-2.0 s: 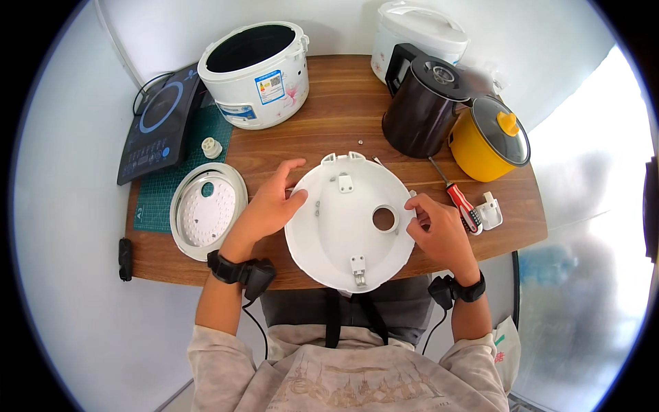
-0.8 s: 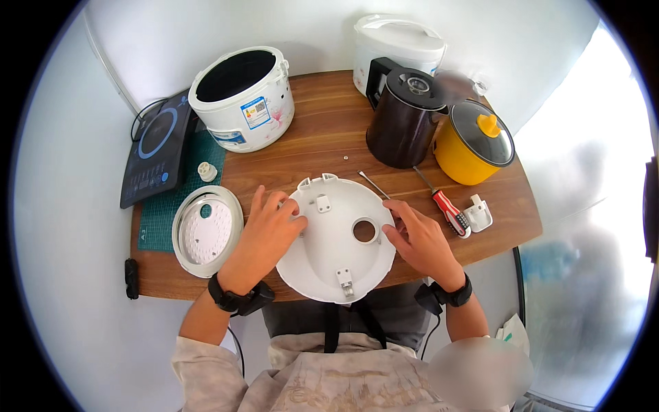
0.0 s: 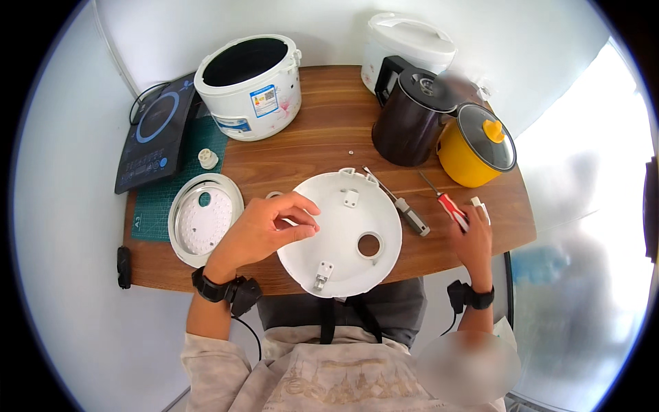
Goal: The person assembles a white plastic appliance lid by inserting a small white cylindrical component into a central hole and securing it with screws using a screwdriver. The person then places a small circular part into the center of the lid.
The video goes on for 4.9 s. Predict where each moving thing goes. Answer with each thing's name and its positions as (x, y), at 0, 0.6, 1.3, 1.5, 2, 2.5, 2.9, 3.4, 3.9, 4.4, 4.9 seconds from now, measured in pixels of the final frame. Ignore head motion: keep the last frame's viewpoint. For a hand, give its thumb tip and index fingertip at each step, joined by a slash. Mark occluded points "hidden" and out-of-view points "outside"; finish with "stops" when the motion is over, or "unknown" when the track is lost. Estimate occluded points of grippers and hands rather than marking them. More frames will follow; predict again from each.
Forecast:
white plastic appliance lid: (340, 234) (339, 235) (339, 233) (339, 235) (339, 234) (340, 236) (341, 236) (339, 236) (337, 237) (340, 237) (352, 198)
red and white flag-pattern screwdriver: (446, 204) (399, 245) (394, 257) (394, 255) (408, 235) (407, 236) (408, 236) (407, 237) (437, 233) (426, 241) (418, 185)
small metal screw: hidden (320, 224) (320, 239) (323, 245) (330, 235) (330, 235) (324, 238) (322, 239) (359, 243) (365, 265) (371, 220)
left hand: (311, 230)/(311, 222) (312, 230)/(315, 224) (313, 243)/(320, 236) (315, 249)/(319, 242) (320, 240)/(326, 228) (319, 244)/(323, 233) (327, 246)/(330, 229) (326, 246)/(330, 228) (250, 249)/(251, 243) (298, 235)/(290, 210) (312, 194)/(310, 170)
right hand: (455, 222)/(461, 209) (424, 270)/(415, 240) (418, 276)/(409, 247) (417, 275)/(419, 241) (428, 250)/(451, 219) (424, 251)/(451, 216) (428, 251)/(457, 212) (431, 249)/(458, 210) (462, 240)/(492, 196) (430, 247)/(454, 194) (425, 178)/(440, 135)

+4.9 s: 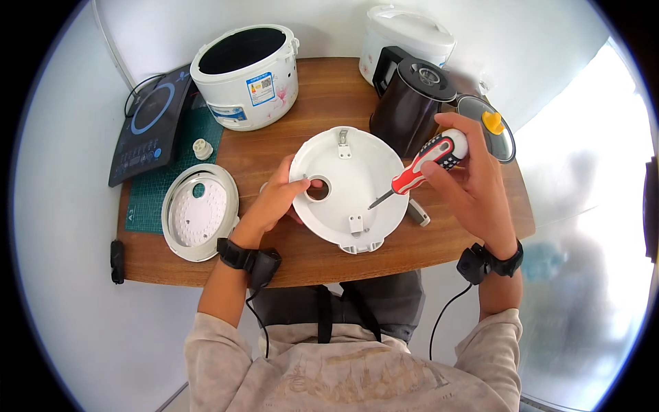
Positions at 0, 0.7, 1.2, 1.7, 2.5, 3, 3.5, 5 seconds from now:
red and white flag-pattern screwdriver: (417, 173) (405, 177) (400, 177) (395, 186) (394, 197) (388, 189) (388, 192) (387, 200)
left hand: (308, 184)/(307, 160) (306, 193)/(305, 148) (307, 192)/(303, 147) stops
right hand: (424, 165)/(440, 121) (409, 174)/(422, 129) (404, 176)/(415, 134) (394, 195)/(398, 145) (396, 193)/(408, 159) (398, 201)/(391, 149) (390, 194)/(397, 157) (400, 195)/(398, 166)

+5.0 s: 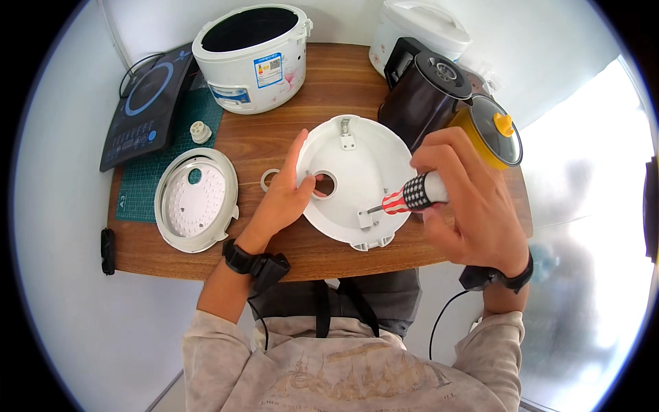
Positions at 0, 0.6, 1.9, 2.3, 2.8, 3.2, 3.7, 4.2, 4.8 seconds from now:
red and white flag-pattern screwdriver: (406, 198) (404, 203) (406, 211) (406, 205) (401, 202) (406, 199) (409, 201) (437, 204) (429, 208)
right hand: (419, 193)/(421, 163) (403, 210)/(418, 179) (404, 217)/(438, 194) (405, 222)/(407, 185) (406, 219)/(411, 186) (403, 214)/(417, 182) (401, 214)/(419, 180) (440, 207)/(456, 185) (438, 209)/(449, 186)

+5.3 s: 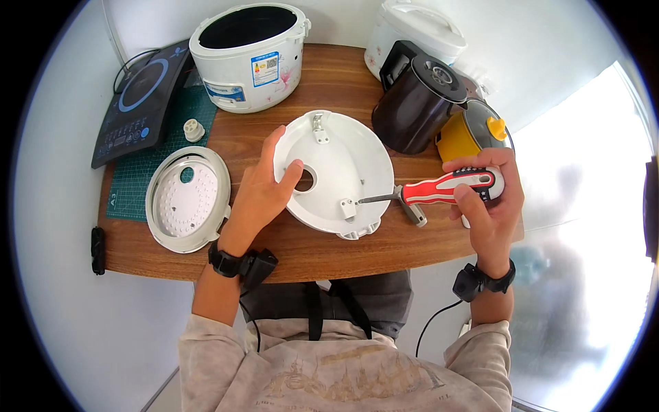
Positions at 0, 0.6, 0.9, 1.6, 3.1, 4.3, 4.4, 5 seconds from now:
red and white flag-pattern screwdriver: (432, 191) (427, 177) (403, 166) (398, 161) (412, 178) (384, 185) (383, 185) (375, 188)
small metal screw: (356, 202) (341, 188) (313, 173) (301, 164) (333, 191) (323, 205) stops
left hand: (299, 164)/(283, 129) (276, 151)/(261, 134) (303, 170)/(319, 161) (297, 168)/(307, 159) (265, 140)/(262, 132) (274, 160)/(280, 142) (274, 160)/(280, 142) (275, 160)/(277, 136)
right hand: (459, 186)/(474, 164) (466, 165)/(478, 147) (448, 157)/(459, 140) (447, 157)/(460, 140) (434, 186)/(451, 145) (395, 191)/(407, 153) (395, 191)/(406, 153) (384, 198)/(389, 159)

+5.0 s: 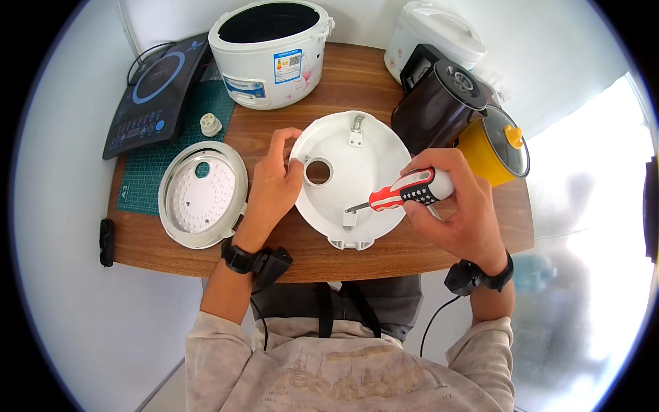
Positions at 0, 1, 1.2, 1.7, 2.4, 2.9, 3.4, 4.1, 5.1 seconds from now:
red and white flag-pattern screwdriver: (401, 194) (394, 191) (393, 190) (401, 206) (400, 205) (400, 214) stops
left hand: (295, 159)/(298, 134) (295, 164)/(297, 132) (296, 167)/(297, 132) (300, 167)/(304, 146) (309, 166)/(304, 150) (315, 166)/(303, 144) stops
right hand: (408, 204)/(417, 166) (404, 200)/(418, 166) (405, 189)/(416, 153) (412, 208)/(424, 177) (415, 210)/(423, 186) (422, 223)/(419, 196) (426, 220)/(428, 190) (418, 232)/(422, 197) (415, 227)/(440, 199)

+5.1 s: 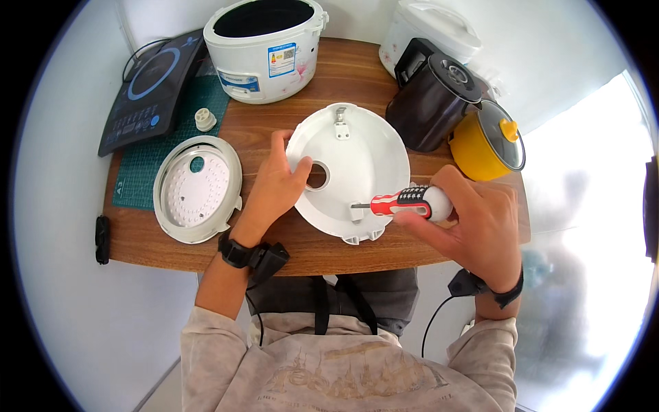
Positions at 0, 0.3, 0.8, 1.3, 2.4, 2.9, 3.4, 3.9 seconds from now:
red and white flag-pattern screwdriver: (399, 204) (394, 210) (392, 203) (392, 206) (391, 209) (391, 215) (430, 219) (424, 214)
right hand: (410, 219)/(435, 190) (395, 234)/(404, 194) (397, 218)/(408, 190) (408, 183)/(425, 190) (404, 229)/(406, 220) (392, 231)/(400, 212) (429, 235)/(452, 217) (426, 224)/(443, 205)

